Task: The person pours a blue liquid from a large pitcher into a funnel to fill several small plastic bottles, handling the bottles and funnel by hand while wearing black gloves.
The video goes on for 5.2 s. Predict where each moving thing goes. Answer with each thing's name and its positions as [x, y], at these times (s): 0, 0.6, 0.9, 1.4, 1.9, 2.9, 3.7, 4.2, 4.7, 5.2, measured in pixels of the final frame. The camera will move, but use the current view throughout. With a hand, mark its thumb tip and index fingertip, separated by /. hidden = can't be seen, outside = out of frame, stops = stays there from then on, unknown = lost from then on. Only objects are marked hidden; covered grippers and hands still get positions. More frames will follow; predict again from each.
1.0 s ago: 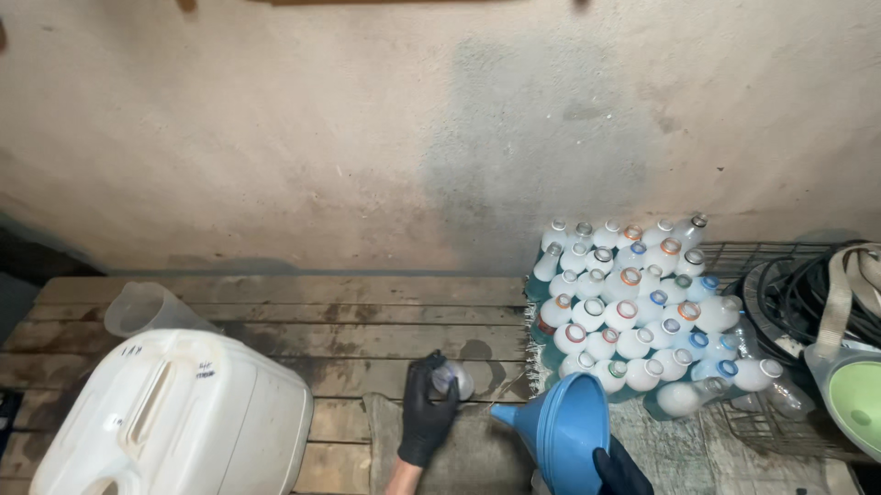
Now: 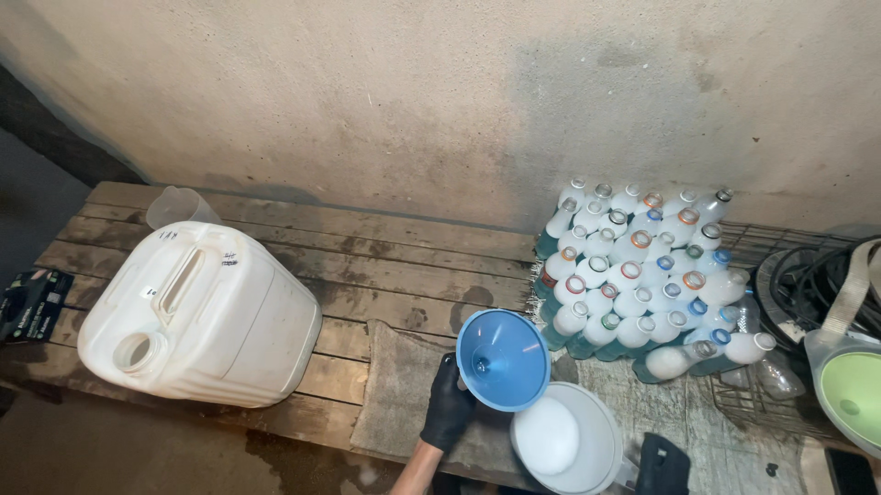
translucent plastic pitcher: [567, 439] [589, 421] [630, 378] [599, 353] [584, 336] [575, 331] [573, 334] [565, 328] [546, 320] [565, 334]
left hand: [476, 373]/[477, 360] [459, 369]/[459, 358] [473, 372]/[473, 361] [483, 383]/[480, 368] [482, 380]/[480, 367] [482, 384]/[480, 377] [477, 382]/[478, 373] stops
right hand: [612, 451]/[636, 427] [686, 411]/[678, 415] [769, 341]/[740, 322] [614, 269]/[662, 330] [573, 254]/[627, 314] [550, 257]/[614, 311] [529, 268]/[579, 323] [500, 282]/[544, 321] [467, 314]/[521, 344] [601, 283]/[636, 336]

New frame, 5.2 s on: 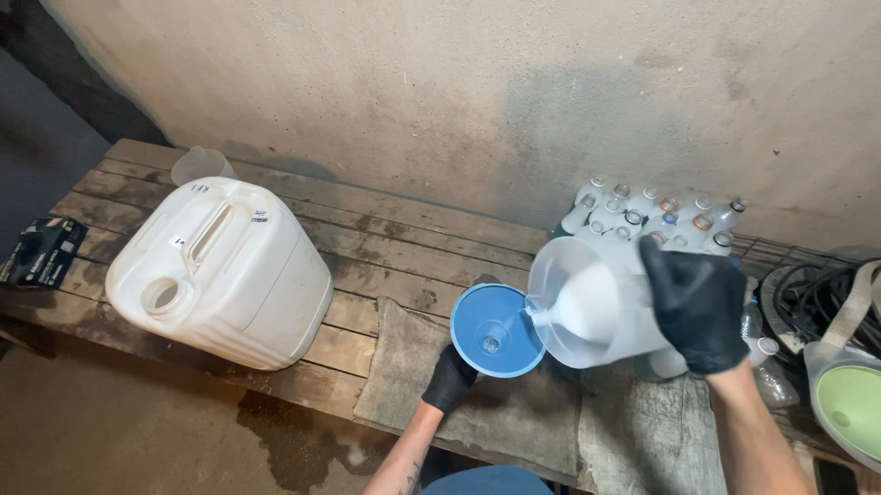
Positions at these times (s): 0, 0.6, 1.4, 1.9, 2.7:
blue plastic funnel: [497, 331] [497, 331] [553, 331] outside outside
translucent plastic pitcher: [599, 302] [574, 409] [560, 421] stops
small clear plastic bottle: hidden hidden hidden [633, 366] [677, 362]
left hand: [487, 360]/[487, 349] [486, 356]/[487, 344] [520, 332]/[524, 329] [643, 356]/[638, 357] [671, 359]/[694, 342]
right hand: [635, 258]/[664, 312] [672, 428]/[631, 417] [614, 348]/[621, 322] outside outside

